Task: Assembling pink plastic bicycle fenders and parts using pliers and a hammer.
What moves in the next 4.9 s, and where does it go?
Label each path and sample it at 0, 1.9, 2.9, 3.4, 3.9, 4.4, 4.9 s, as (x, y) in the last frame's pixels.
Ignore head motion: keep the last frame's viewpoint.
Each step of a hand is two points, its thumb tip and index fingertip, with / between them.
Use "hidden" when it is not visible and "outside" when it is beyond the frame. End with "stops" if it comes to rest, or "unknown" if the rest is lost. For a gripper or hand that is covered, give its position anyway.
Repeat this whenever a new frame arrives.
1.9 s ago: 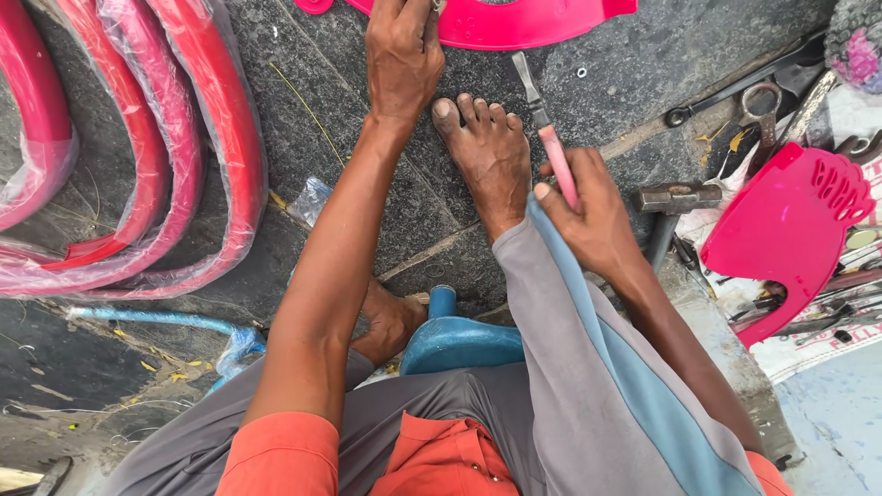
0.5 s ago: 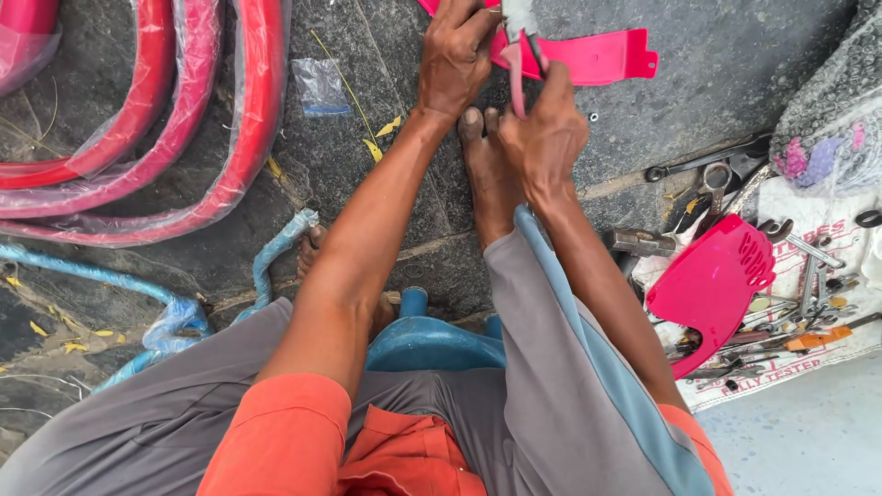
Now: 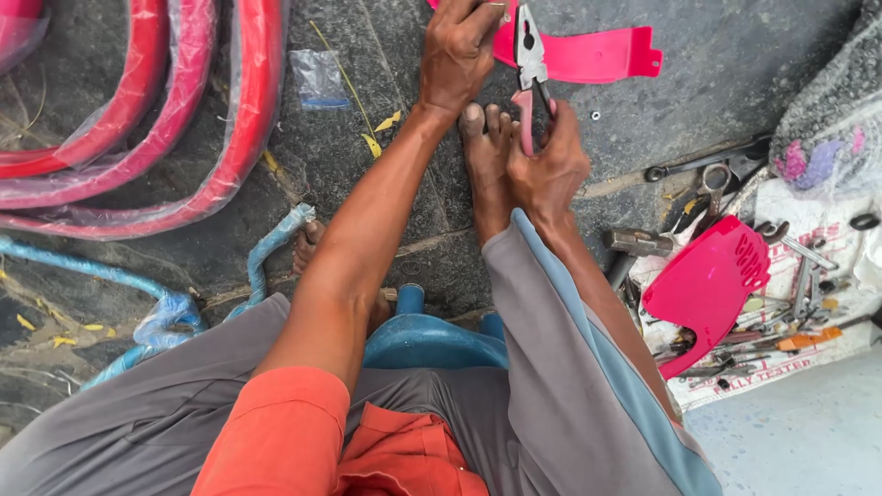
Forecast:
pink-handled pliers: (531, 72) (568, 66) (552, 56) (572, 68) (547, 64) (546, 70) (555, 72)
pink floral plastic guard: (510, 44) (523, 34) (508, 24) (516, 27) stops
right hand: (519, 119)/(554, 97) (549, 119)/(591, 97) (542, 125)/(576, 88) (560, 117)/(579, 90) (550, 120)/(571, 92) stops

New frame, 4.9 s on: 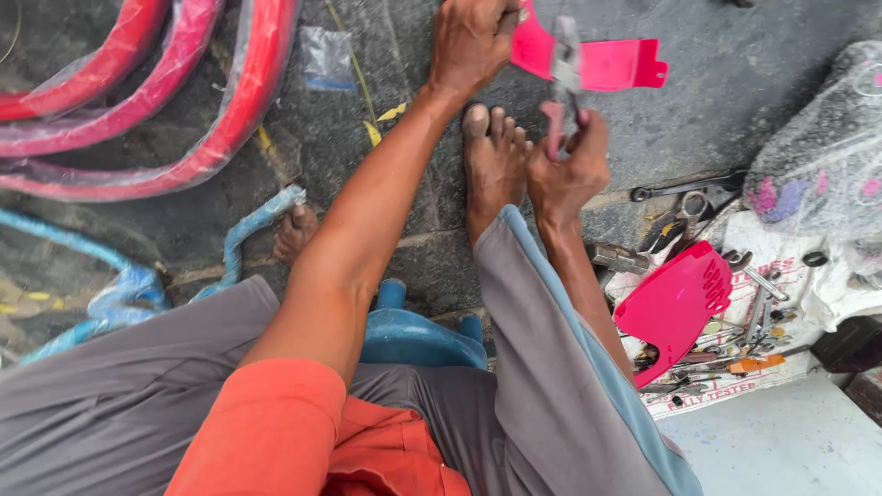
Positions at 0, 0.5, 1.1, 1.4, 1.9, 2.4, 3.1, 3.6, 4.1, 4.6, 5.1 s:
pink-handled pliers: (564, 88) (585, 93) (644, 19) (591, 75) (582, 178) (583, 189) (576, 212) (566, 210) (564, 235) (557, 247) (564, 232)
pink floral plastic guard: (529, 44) (522, 28) (494, 20) outside (578, 10) (599, 23) (616, 33) (621, 40) (681, 58) (721, 95) (765, 113)
small bent wire clip: hidden (520, 17) (501, 8) (516, 32) (554, 87) (561, 107) (560, 129) (580, 136) (561, 168) (553, 179) (523, 178)
left hand: (516, 12)/(510, 9) (511, 37)/(507, 0) (486, 43)/(468, 35) (503, 16)/(505, 4) (537, 67)/(528, 71) (541, 89)/(538, 88) (546, 114)/(548, 103) (553, 121)/(548, 116) (596, 199)/(574, 136) (590, 191)/(568, 138) (537, 91)/(558, 148)
right hand: (546, 135)/(575, 106) (558, 136)/(558, 148) (631, 86)/(649, 56) (577, 128)/(593, 133) (582, 226)/(584, 192) (581, 241)/(570, 218) (571, 251)/(562, 241) (576, 262)/(550, 253) (546, 260)/(542, 263) (546, 272)/(543, 272) (569, 257)/(570, 231)

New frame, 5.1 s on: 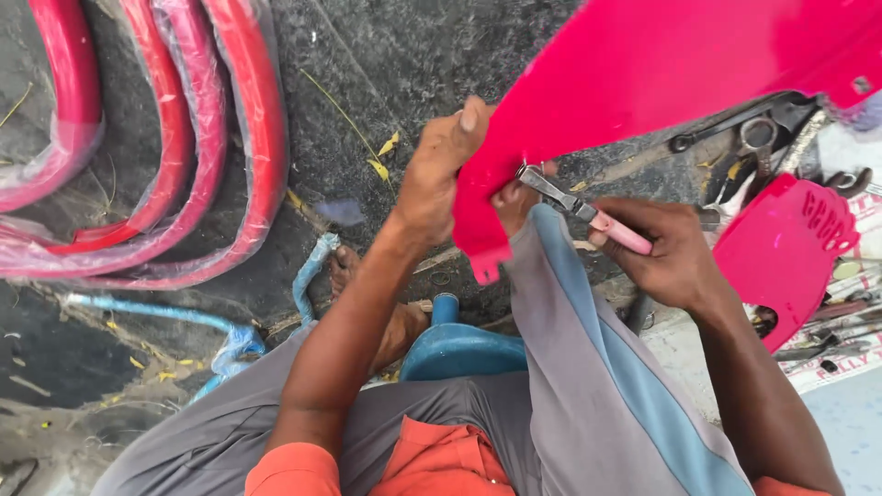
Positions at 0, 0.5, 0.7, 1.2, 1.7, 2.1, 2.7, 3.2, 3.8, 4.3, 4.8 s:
pink-handled pliers: (584, 211) (574, 168) (578, 161) (576, 167) (692, 168) (632, 180) (613, 162) (624, 181) (626, 149) (601, 171) (588, 172)
pink floral plastic guard: (689, 55) (542, 22) (541, 25) (515, 36) (270, 47) (286, 78) outside outside stops
small bent wire clip: (526, 168) hidden hidden hidden hidden (554, 123) (591, 105) (584, 111) (582, 86) (589, 89) (599, 105)
left hand: (463, 104)/(520, 142) (465, 92)/(512, 72) (494, 116)/(513, 68) (503, 89)/(531, 101) (430, 87)/(392, 36) (506, 121)/(500, 105) (463, 62)/(444, 40) (575, 122)/(570, 117) (554, 107)/(553, 114) (565, 109)/(567, 115) (571, 126)/(573, 129)
right hand: (595, 236)/(592, 208) (585, 220)/(586, 175) (589, 208)/(594, 161) (589, 218)/(589, 189) (652, 227)/(660, 215) (665, 222)/(712, 171) (616, 209)/(653, 194) (622, 224)/(631, 199) (619, 237)/(609, 225) (604, 219)/(589, 196) (584, 208)/(589, 186)

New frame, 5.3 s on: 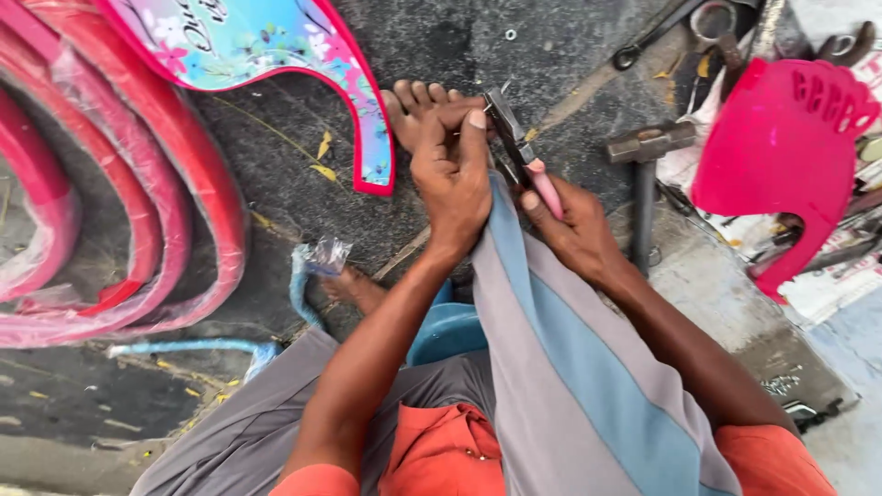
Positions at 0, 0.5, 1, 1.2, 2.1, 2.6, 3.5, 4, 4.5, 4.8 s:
pink-handled pliers: (525, 152) (529, 159) (633, 166) outside outside (558, 444) (293, 483) (301, 451) (288, 466) (304, 493)
pink floral plastic guard: (781, 149) (781, 149) (781, 149) (781, 149) outside (270, 305) (264, 493) outside outside outside
small bent wire clip: (496, 95) (502, 100) hidden hidden hidden hidden (205, 476) (232, 443) (221, 468) outside
left hand: (476, 119)/(479, 115) (477, 125)/(482, 124) (490, 115)/(488, 106) (473, 120)/(474, 123) (335, 156)/(481, 54) outside outside outside outside outside
right hand: (525, 198)/(529, 189) (530, 203)/(526, 198) (612, 165)/(624, 161) (819, 119)/(845, 115) outside (525, 431)/(509, 436) (318, 473)/(309, 495) (319, 441)/(318, 458) (310, 451)/(311, 468) (337, 474)/(327, 490)

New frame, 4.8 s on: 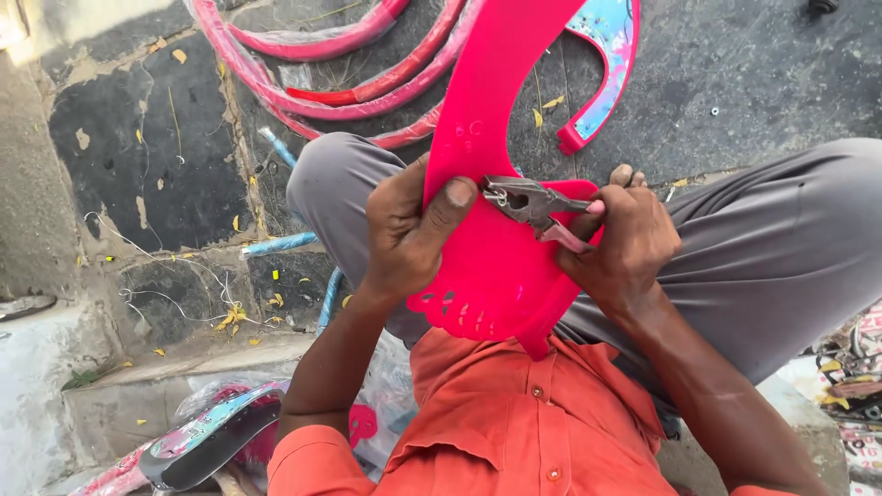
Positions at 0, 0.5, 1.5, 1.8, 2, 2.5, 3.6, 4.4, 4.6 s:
pink-handled pliers: (543, 211) (633, 160) (562, 221) (554, 232) (554, 231) (547, 221) (773, 53) outside outside
pink floral plastic guard: (496, 227) (485, 197) (494, 158) (484, 177) (478, 180) (485, 174) (542, 70) (493, 53) (461, 143)
small bent wire clip: (495, 196) (514, 181) (551, 151) (548, 179) (547, 178) (532, 169) hidden hidden hidden
left hand: (466, 190)/(480, 161) (427, 122)/(446, 111) (460, 128)/(467, 204) (462, 161)/(478, 227) (465, 166)/(482, 221) (463, 165)/(474, 225) (538, 11)/(514, 44) outside/(464, 6) (456, 70)/(429, 57)
right hand: (601, 197)/(603, 192) (616, 188)/(642, 179) (556, 239)/(574, 226) (552, 239)/(570, 225) (553, 238)/(571, 225) (547, 234)/(567, 220) (737, 100)/(753, 67) outside/(798, 47) (812, 180)/(763, 151)

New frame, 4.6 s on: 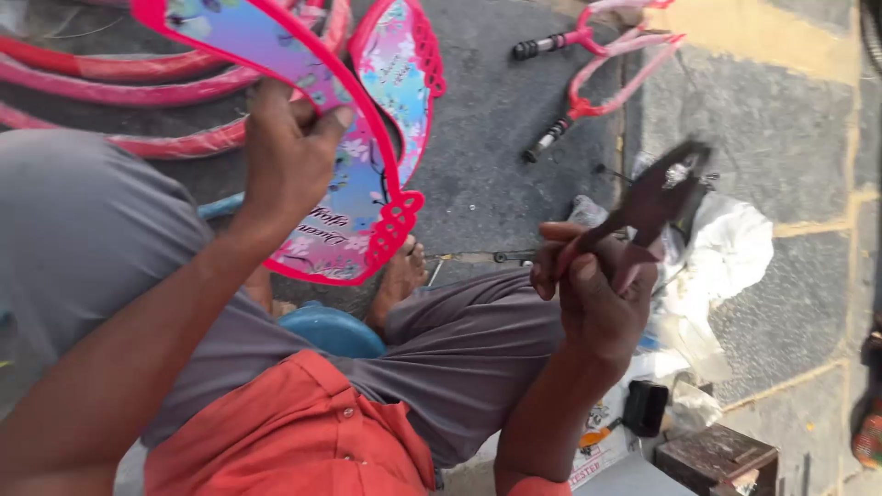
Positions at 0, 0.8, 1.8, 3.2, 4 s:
pink-handled pliers: (637, 223) (653, 244) outside (771, 189) (761, 172)
pink floral plastic guard: (347, 172) (409, 208) (648, 74) hidden hidden
small bent wire clip: hidden hidden hidden (853, 162) (825, 143)
left hand: (351, 106)/(327, 84) (363, 117)/(367, 109) (479, 128)/(495, 25) unknown
right hand: (594, 255)/(566, 233) (600, 214)/(606, 219) (751, 74)/(822, 59) (753, 163)/(803, 211) (690, 133)/(781, 195)

